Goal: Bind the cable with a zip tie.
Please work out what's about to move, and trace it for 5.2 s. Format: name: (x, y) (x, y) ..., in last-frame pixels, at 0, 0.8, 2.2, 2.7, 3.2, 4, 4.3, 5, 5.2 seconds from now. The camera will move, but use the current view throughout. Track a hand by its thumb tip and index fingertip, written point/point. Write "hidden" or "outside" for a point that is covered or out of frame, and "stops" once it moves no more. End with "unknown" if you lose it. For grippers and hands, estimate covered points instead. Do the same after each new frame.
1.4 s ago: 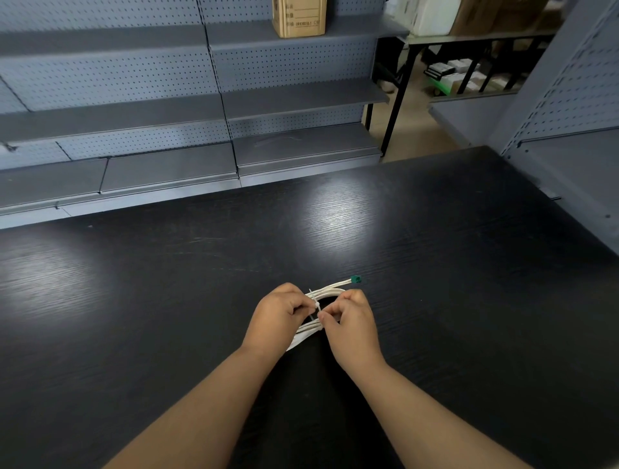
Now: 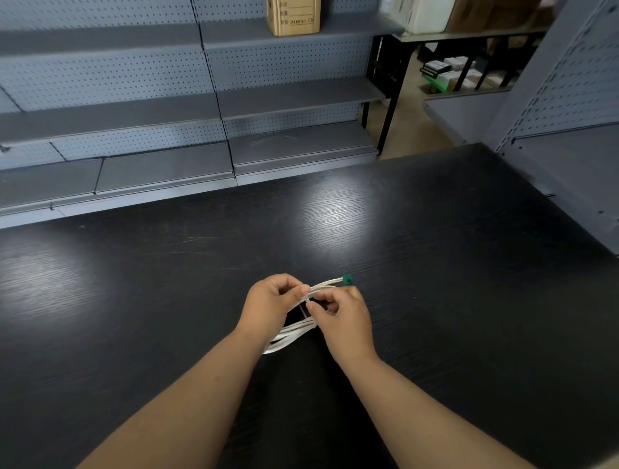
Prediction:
right hand: (308, 299)/(311, 292) (307, 303)/(306, 300) (336, 275)/(334, 264) (334, 289)/(339, 269) (336, 281)/(339, 268) (325, 292)/(336, 281) (332, 281)/(333, 277) (305, 296)/(305, 299) (306, 296)/(305, 299)

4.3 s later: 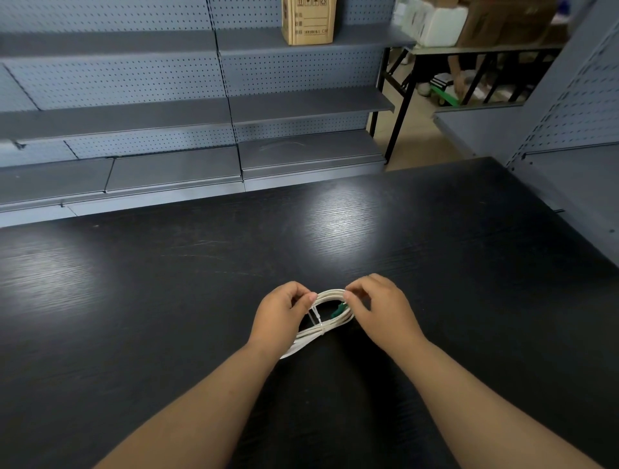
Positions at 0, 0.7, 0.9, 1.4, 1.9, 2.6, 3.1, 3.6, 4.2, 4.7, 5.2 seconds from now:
left hand: (314, 291)/(315, 299) (311, 294)/(313, 302) (311, 293)/(313, 303) (308, 288)/(311, 298) (315, 302)/(317, 303) (308, 295)/(311, 301) (311, 294)/(314, 296) (311, 298)/(313, 299) (308, 294)/(310, 300) (308, 290)/(311, 296) (315, 304)/(316, 307)
right hand: (342, 290)/(342, 286) (314, 304)/(314, 307) (316, 304)/(314, 307) (315, 307)/(316, 310) (317, 307)/(319, 310) (320, 306)/(320, 309) (321, 335)/(325, 331) (311, 336)/(317, 331) (311, 334)/(319, 334) (310, 329)/(318, 331) (313, 329)/(314, 328)

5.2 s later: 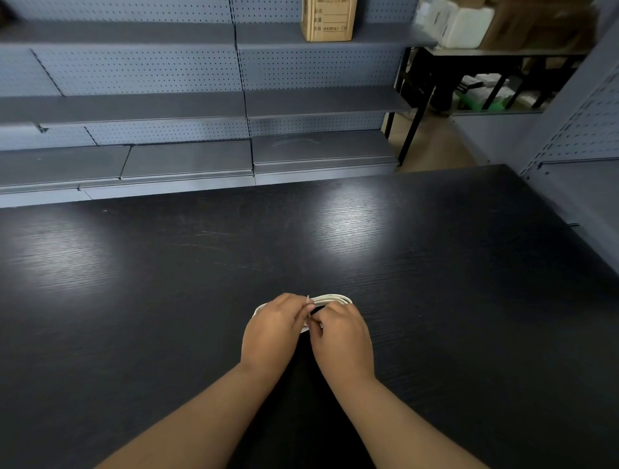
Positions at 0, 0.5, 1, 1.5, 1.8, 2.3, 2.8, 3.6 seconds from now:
white zip tie: (309, 308) (307, 307) (308, 305) (307, 302) (307, 300) (307, 298) (306, 287) (305, 288)
left hand: (310, 301)/(311, 305) (308, 297)/(309, 302) (301, 293)/(306, 300) (300, 285)/(305, 291) (305, 285)/(309, 290) (307, 289)/(316, 304) (306, 275)/(314, 287) (305, 267)/(314, 279)
right hand: (306, 327)/(308, 325) (304, 329)/(308, 325) (303, 332)/(309, 332) (301, 330)/(307, 327) (306, 310)/(309, 299) (304, 322)/(308, 319) (301, 316)/(305, 316) (304, 303)/(308, 303)

